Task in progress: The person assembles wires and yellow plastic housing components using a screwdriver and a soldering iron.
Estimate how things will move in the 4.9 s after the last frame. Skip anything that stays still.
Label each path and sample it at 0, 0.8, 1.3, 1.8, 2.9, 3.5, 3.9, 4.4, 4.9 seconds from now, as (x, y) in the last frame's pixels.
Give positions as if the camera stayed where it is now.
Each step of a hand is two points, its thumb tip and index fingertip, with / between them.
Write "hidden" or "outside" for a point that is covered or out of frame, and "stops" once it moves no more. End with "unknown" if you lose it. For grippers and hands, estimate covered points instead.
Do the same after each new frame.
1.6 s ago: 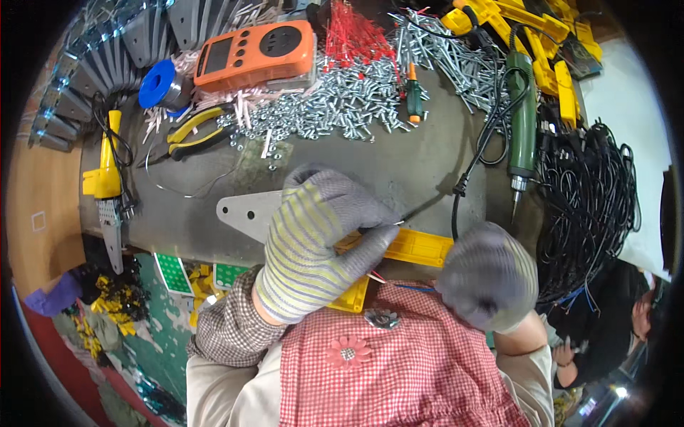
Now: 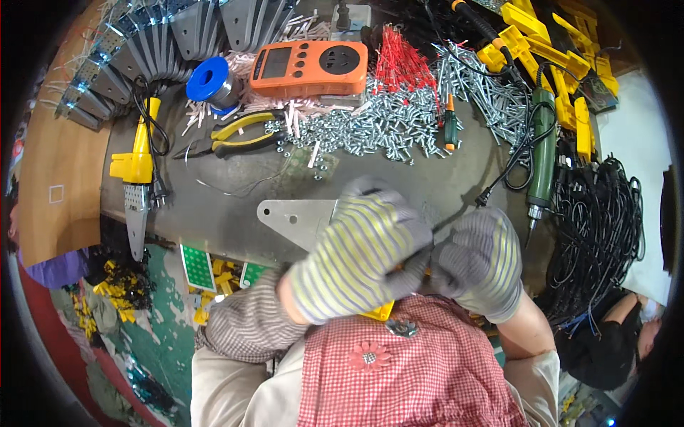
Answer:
black and orange soldering iron: (478, 21) (559, 79) (517, 170) (512, 175) (512, 238) (556, 109) (495, 21) (523, 51) (518, 54)
thin strand of solder wire: (244, 192) (255, 209) (261, 210) (262, 213) (275, 229) (241, 187) (236, 185) (238, 195) (275, 193)
yellow housing with metal plate and wires: (387, 272) (404, 253) (404, 253) (404, 253) (404, 253) (404, 253) (404, 253) (404, 253) (411, 252)
left hand: (414, 255)/(417, 232) (370, 232)/(377, 224) (377, 232)/(384, 221) (380, 237)/(385, 226) (383, 286)/(389, 275) (330, 160)/(328, 153) (332, 156)/(328, 148) (327, 174)/(331, 153) (400, 271)/(410, 259)
right hand: (436, 264)/(442, 247) (572, 82)/(575, 67) (548, 125)/(532, 115) (543, 130)/(525, 117) (562, 199)/(541, 177) (588, 154)/(581, 133) (497, 43)/(496, 20) (525, 64)/(526, 49) (472, 272)/(478, 261)

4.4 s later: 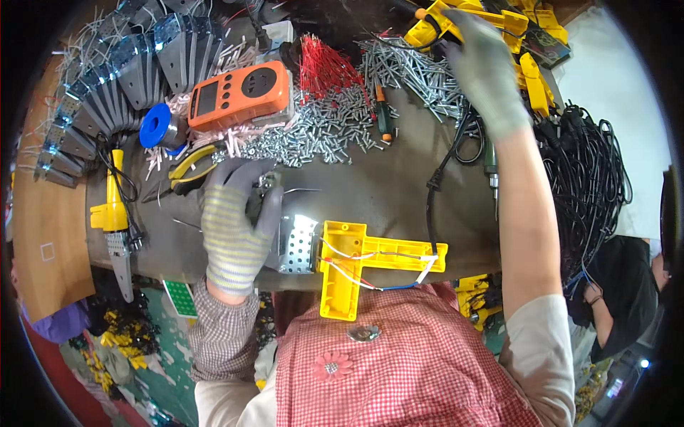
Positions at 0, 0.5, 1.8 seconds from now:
thin strand of solder wire: (199, 227) (232, 218) (232, 218)
left hand: (266, 191)/(264, 171) (353, 270)/(359, 257) (357, 270)/(353, 258)
right hand: (447, 32)/(446, 17) (428, 256)/(431, 244) (413, 258)/(415, 236)

